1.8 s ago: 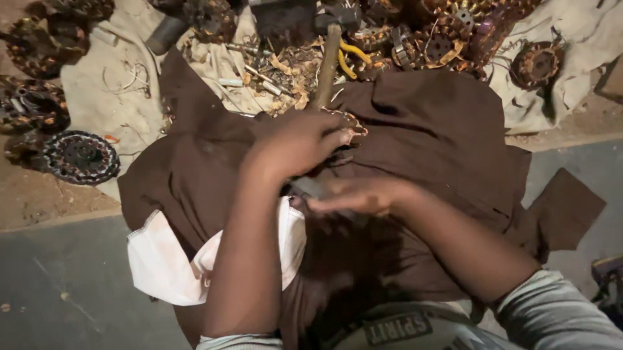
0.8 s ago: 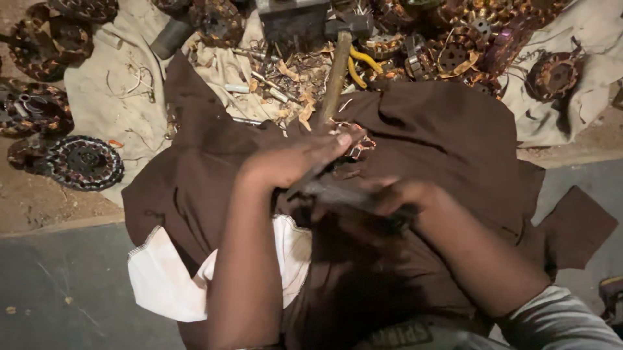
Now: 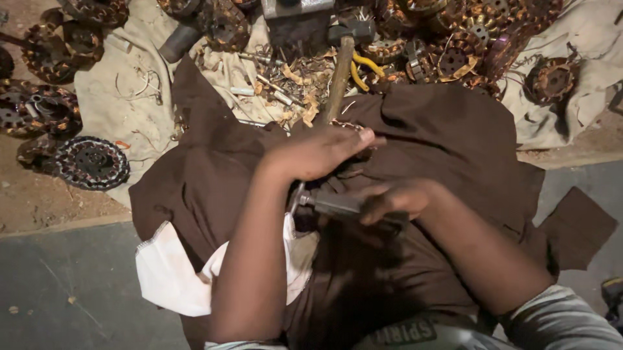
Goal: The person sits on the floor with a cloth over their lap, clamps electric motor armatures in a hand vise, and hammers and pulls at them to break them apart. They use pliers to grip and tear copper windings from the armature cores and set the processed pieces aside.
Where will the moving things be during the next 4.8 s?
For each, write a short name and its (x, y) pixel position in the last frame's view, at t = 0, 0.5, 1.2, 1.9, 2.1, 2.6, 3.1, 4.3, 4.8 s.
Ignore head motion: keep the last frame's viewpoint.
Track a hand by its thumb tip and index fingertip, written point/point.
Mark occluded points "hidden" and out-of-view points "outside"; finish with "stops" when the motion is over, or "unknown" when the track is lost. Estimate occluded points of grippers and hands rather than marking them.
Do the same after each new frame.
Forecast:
metal puller clamp with T-handle: (341, 205) (366, 168) (358, 183) (356, 176) (351, 197) (428, 105) (375, 113) (386, 113) (386, 113)
copper-wound motor armature with shaft: (354, 134) (354, 134) (354, 134) (354, 134) (354, 134) (354, 134) (349, 147) (311, 124) (290, 117)
small metal ring bearing: hidden hidden hidden hidden hidden (363, 210) (363, 210) (364, 213) (382, 189)
left hand: (374, 134)/(387, 134) (347, 139)/(349, 32) (313, 122)/(346, 36) (356, 116)/(355, 45) (356, 121)/(348, 91) (325, 81)/(328, 73) (362, 164)/(352, 136) (326, 120)/(297, 114) (267, 103)/(278, 98)
right hand: (365, 222)/(333, 215) (387, 172)/(345, 179) (373, 186)/(338, 186) (368, 183)/(323, 173) (377, 196)/(329, 193) (426, 129)/(400, 94) (390, 117)/(390, 91) (370, 206)/(356, 184) (382, 196)/(375, 185)

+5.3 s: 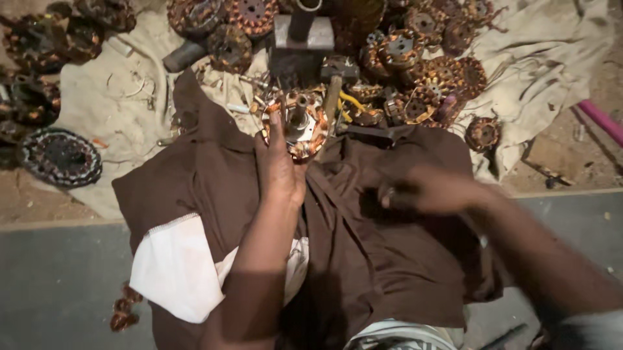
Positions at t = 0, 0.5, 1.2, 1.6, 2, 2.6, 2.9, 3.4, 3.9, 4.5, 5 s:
metal puller clamp with T-handle: (372, 135) (372, 135) (372, 135) (372, 135) (372, 135) (371, 117) (380, 140) (389, 144) (404, 154) (376, 207) (390, 207)
copper-wound motor armature with shaft: (295, 123) (298, 127) (295, 128) (299, 135) (341, 179) (337, 177) (340, 183) (338, 182) (327, 189) hidden hidden
small metal ring bearing: (386, 197) outside hidden hidden hidden hidden hidden hidden hidden hidden hidden
left hand: (273, 117)/(272, 110) (287, 121)/(279, 114) (296, 127)/(284, 137) (285, 128)/(286, 119) (331, 163)/(326, 160) (318, 183)/(316, 164) (334, 186)/(321, 164) (338, 159)/(315, 139) (325, 173)/(312, 159) (363, 158)/(360, 132) (399, 170)/(412, 125)
right hand: (387, 194)/(382, 193) (409, 25)/outside (341, 189)/(332, 179) (487, 77)/(463, 64) (376, 103)/(377, 90) (360, 114)/(371, 102) (378, 111)/(368, 102) (390, 105)/(387, 108) (403, 138)/(379, 121) (347, 227)/(318, 208) (353, 225)/(326, 209)

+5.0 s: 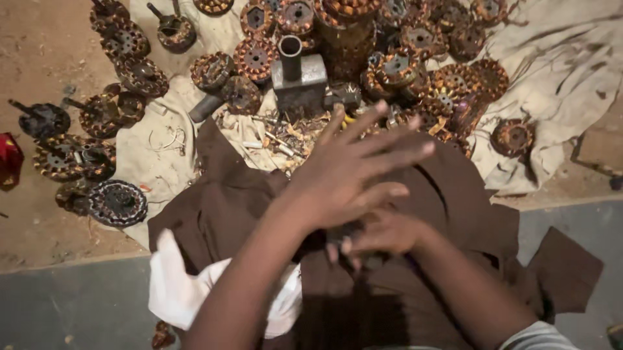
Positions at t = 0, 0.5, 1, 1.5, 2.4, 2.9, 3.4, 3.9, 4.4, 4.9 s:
metal puller clamp with T-handle: (349, 236) (353, 245) (367, 195) (361, 195) (360, 194) (352, 198) (359, 192) (362, 189) (364, 188) (369, 191)
left hand: (385, 193)/(398, 146) (385, 176)/(379, 139) (352, 179)/(359, 166) (353, 174)/(357, 166) (356, 179)/(367, 162) (359, 180)/(360, 164) (358, 182)/(366, 172) (359, 172)/(359, 157) (359, 176)/(369, 165) (369, 175)/(374, 162)
right hand: (350, 249)/(328, 233) (359, 254)/(327, 238) (360, 219)/(340, 199) (356, 216)/(339, 189) (354, 218)/(340, 192) (354, 218)/(343, 191) (353, 220)/(343, 187) (360, 213)/(347, 181) (363, 217)/(352, 193) (369, 213)/(362, 201)

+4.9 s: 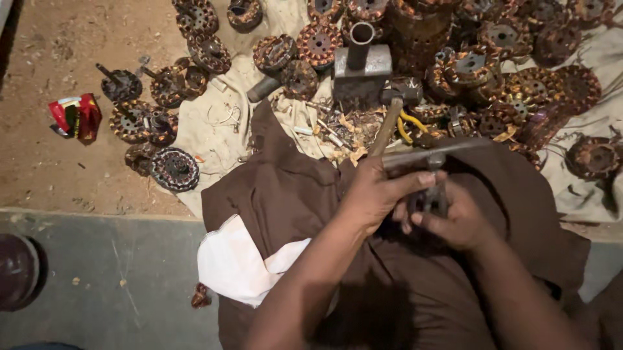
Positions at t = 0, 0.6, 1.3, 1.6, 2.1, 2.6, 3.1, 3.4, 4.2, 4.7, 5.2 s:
metal puller clamp with T-handle: (430, 194) (409, 194) (412, 193) (401, 196) (408, 196) (415, 195) (396, 196) (411, 190) (408, 191) (393, 193) (394, 189)
left hand: (427, 177)/(432, 164) (414, 180)/(423, 163) (410, 182)/(416, 163) (410, 174)/(402, 168) (412, 182)/(418, 160) (419, 187)/(418, 169) (415, 184)/(415, 171) (407, 182)/(414, 164) (410, 178)/(414, 167) (408, 172)/(408, 155) (404, 170)/(402, 156)
right hand: (416, 216)/(410, 203) (395, 214)/(394, 180) (397, 214)/(391, 196) (391, 215)/(384, 195) (395, 219)/(388, 194) (396, 218)/(401, 189) (390, 221)/(391, 189) (396, 211)/(398, 182) (387, 214)/(389, 185) (385, 218)/(384, 182) (385, 210)/(384, 178)

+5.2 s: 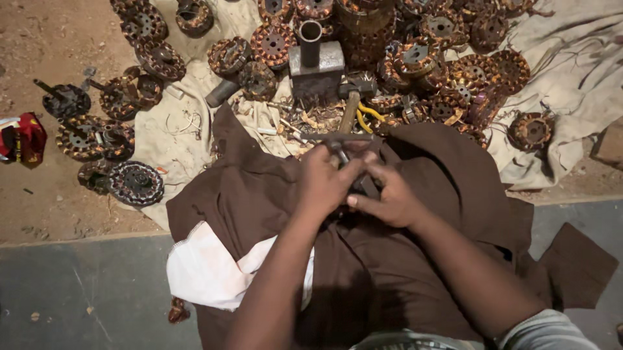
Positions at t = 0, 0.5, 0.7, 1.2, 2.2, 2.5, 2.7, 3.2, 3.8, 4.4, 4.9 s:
metal puller clamp with T-handle: (358, 178) (368, 161) (368, 172) (357, 177) (370, 169) (365, 175) (371, 175) (369, 182) (375, 178) (362, 184) (364, 184)
left hand: (364, 158)/(362, 145) (366, 152)/(363, 135) (370, 157)/(360, 137) (363, 161)/(357, 148) (374, 158)/(374, 132) (373, 167)/(368, 138) (376, 164)/(372, 144) (377, 173)/(368, 149) (381, 174)/(375, 144) (368, 168)/(356, 153) (372, 170)/(361, 149)
right hand: (353, 199)/(349, 168) (357, 184)/(356, 157) (357, 191)/(354, 160) (353, 196)/(348, 167) (360, 191)/(360, 165) (357, 196)/(359, 170) (360, 197)/(362, 172) (359, 203)/(362, 180) (361, 199)/(362, 172) (355, 206)/(357, 177) (357, 206)/(356, 180)

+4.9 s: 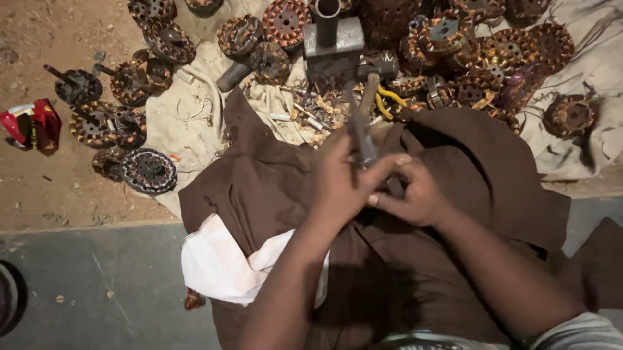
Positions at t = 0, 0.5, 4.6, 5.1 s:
metal puller clamp with T-handle: (384, 175) (386, 162) (385, 146) (386, 143)
left hand: (394, 161)/(382, 137) (369, 141)/(357, 112) (383, 180)/(371, 143) (383, 178)/(371, 131)
right hand: (375, 197)/(374, 170) (394, 188)/(373, 165) unknown

